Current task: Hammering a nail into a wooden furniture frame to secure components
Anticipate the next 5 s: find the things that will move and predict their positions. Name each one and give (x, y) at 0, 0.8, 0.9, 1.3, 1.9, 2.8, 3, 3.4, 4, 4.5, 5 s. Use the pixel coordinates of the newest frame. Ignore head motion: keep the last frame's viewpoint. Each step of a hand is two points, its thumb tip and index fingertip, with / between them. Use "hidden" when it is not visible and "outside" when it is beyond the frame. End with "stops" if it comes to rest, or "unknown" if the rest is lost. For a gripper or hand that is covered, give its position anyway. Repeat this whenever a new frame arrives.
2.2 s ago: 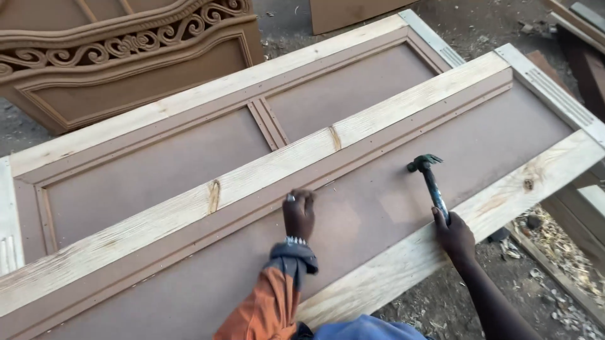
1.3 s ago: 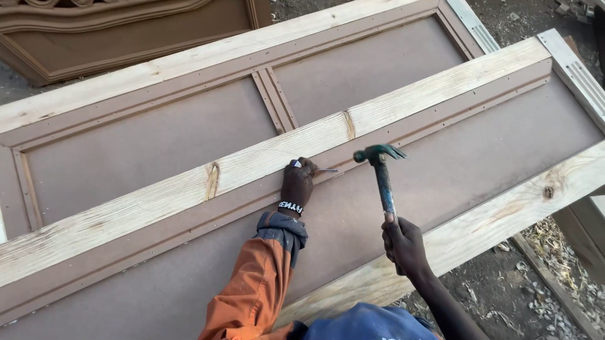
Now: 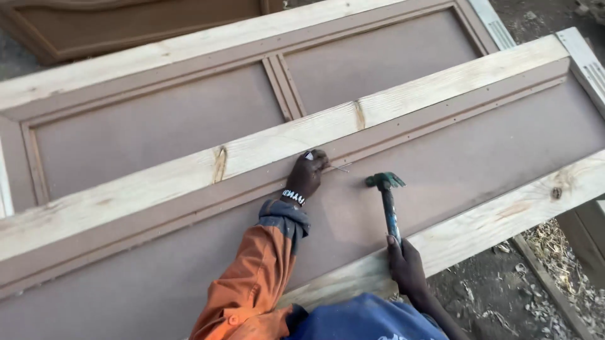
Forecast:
green claw hammer: (389, 208) (402, 164) (428, 130) (373, 176) (380, 208) (376, 209) (346, 188) (327, 124) (339, 216) (340, 217) (328, 212)
long steel nail: (337, 167) (323, 153) (322, 153) (324, 153) (303, 165) (256, 180) stops
left hand: (321, 165)/(328, 162) (307, 157)/(314, 155) (315, 153)/(313, 156) (311, 152)/(312, 158) (294, 167)/(295, 167) (243, 185)/(248, 180) (241, 187)/(249, 180) (246, 183)/(250, 182) (238, 186)/(245, 185) stops
right hand: (390, 235)/(394, 256) (404, 198)/(395, 219) (428, 174)/(406, 198) (378, 199)/(379, 218) (384, 235)/(390, 255) (380, 233)/(382, 253) (357, 218)/(358, 236) (335, 184)/(322, 203) (350, 239)/(357, 257) (350, 239)/(354, 259) (339, 237)/(344, 257)

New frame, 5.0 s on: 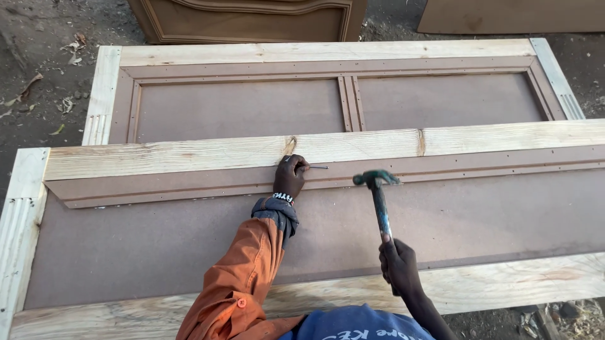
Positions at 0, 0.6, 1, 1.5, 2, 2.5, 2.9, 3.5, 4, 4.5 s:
green claw hammer: (381, 210) (386, 171) (375, 227) (371, 227) (437, 162) (372, 242) (370, 241) (380, 183) (366, 201) (374, 230)
long steel nail: (317, 167) (317, 169) (319, 173) (324, 180) (324, 180) (325, 179) (318, 168) (316, 170) (316, 177) (317, 170)
left hand: (302, 167)/(305, 166) (307, 167)/(305, 166) (303, 168)/(302, 168) (314, 175)/(311, 174) (312, 176)/(310, 175) (307, 172)/(311, 172) (305, 166)/(305, 164) stops
right hand: (385, 234)/(385, 255) (374, 204)/(370, 217) (377, 251)/(380, 269) (371, 248)/(377, 267) (417, 211)/(396, 221) (377, 270)/(384, 288) (375, 266)/(385, 286) (379, 215)/(371, 239) (373, 226)/(377, 248) (380, 257)/(390, 280)

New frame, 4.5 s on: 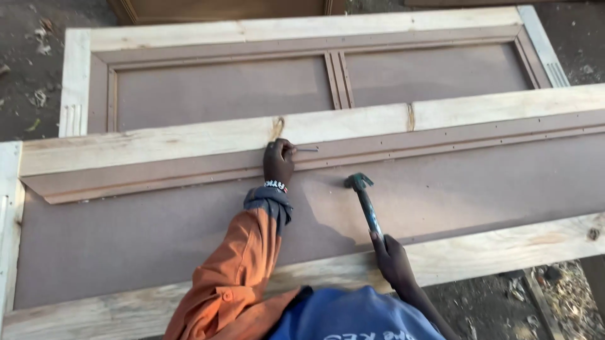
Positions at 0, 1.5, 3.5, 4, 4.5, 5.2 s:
green claw hammer: (367, 207) (376, 207) (377, 191) (400, 209) (393, 225) (398, 223)
long steel nail: (306, 150) (300, 164) hidden hidden (209, 195) (227, 171)
left hand: (292, 150)/(291, 148) (292, 162)/(290, 164) unknown
right hand: (373, 233)/(384, 254) (374, 230)/(379, 252) (372, 231)/(371, 238) (380, 240)/(383, 241) (374, 245)/(376, 251) (375, 239)/(374, 248)

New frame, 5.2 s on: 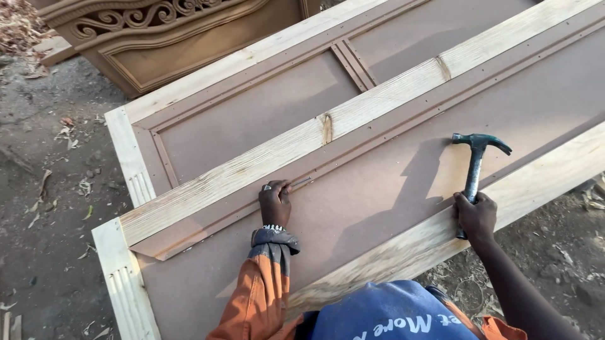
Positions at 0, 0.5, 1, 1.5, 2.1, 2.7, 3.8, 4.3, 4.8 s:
green claw hammer: (474, 172) (474, 174) (415, 192) (370, 172) (429, 109) (393, 211) (372, 92) (367, 180) (373, 201)
long steel nail: (299, 183) (328, 165) (328, 168) (327, 166) (329, 166) (327, 167) (315, 158) (322, 211) (331, 275)
left hand: (288, 189)/(292, 184) (316, 166)/(316, 163) (313, 170)/(317, 168) (310, 171)/(316, 167) (309, 172)/(318, 168) (306, 170)/(311, 165) (305, 162)/(305, 162) (304, 162)/(306, 162) (298, 199)/(300, 201)
right hand: (457, 194)/(459, 203) (451, 196)/(460, 204) (406, 215)/(411, 223) (376, 196)/(376, 208) (415, 166)/(395, 182) (397, 231)/(409, 249) (376, 133)/(368, 159) (374, 200)/(377, 223) (384, 222)/(382, 245)

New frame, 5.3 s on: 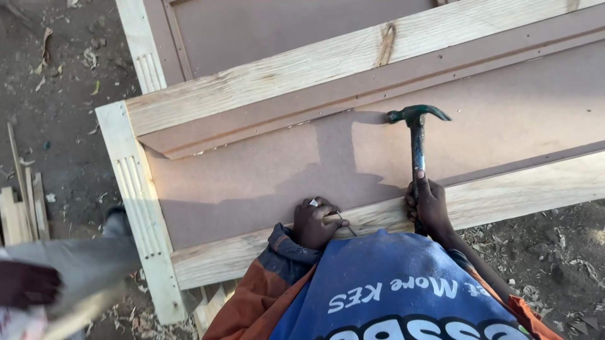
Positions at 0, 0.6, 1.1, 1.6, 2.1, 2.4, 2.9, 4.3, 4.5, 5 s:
green claw hammer: (418, 151) (417, 148) (417, 150) (415, 132) (416, 88) (417, 84) (417, 100) (392, 136) (370, 134) (367, 131)
long steel nail: (346, 225) (334, 171) (366, 71) (364, 76) (365, 77) (363, 77) (368, 77) (310, 112) stops
left hand: (343, 221)/(339, 210) (328, 168)/(333, 169) (353, 71)/(355, 70) (349, 77)/(356, 77) (349, 80)/(357, 76) (348, 82)/(356, 77) (346, 82)/(352, 74) (293, 113)/(301, 111) stops
right hand: (421, 170)/(408, 191) (419, 167)/(406, 190) (420, 168)/(406, 191) (420, 157)/(410, 180) (419, 116)/(411, 136) (423, 112)/(416, 133) (419, 123)/(425, 144) (398, 165)/(393, 187) (379, 164)/(377, 179) (374, 157)/(372, 175)

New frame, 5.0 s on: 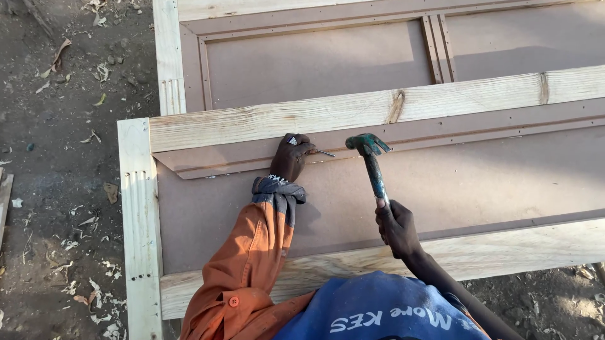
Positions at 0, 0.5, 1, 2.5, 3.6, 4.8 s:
green claw hammer: (375, 176) (375, 169) (370, 176) (392, 197) (432, 201) (426, 192)
long steel nail: (323, 153) (325, 153) (326, 150) (317, 148) (311, 160) (291, 126)
left hand: (308, 148)/(314, 150) (307, 149)/(315, 151) (305, 151)/(312, 152) (305, 138)/(307, 140) (305, 155)/(303, 156) (277, 125)/(281, 125)
right hand: (380, 200)/(376, 216) (381, 191)/(378, 208) (379, 202)/(385, 217) (398, 226)/(393, 239) (420, 216)/(404, 231) (416, 206)/(402, 225)

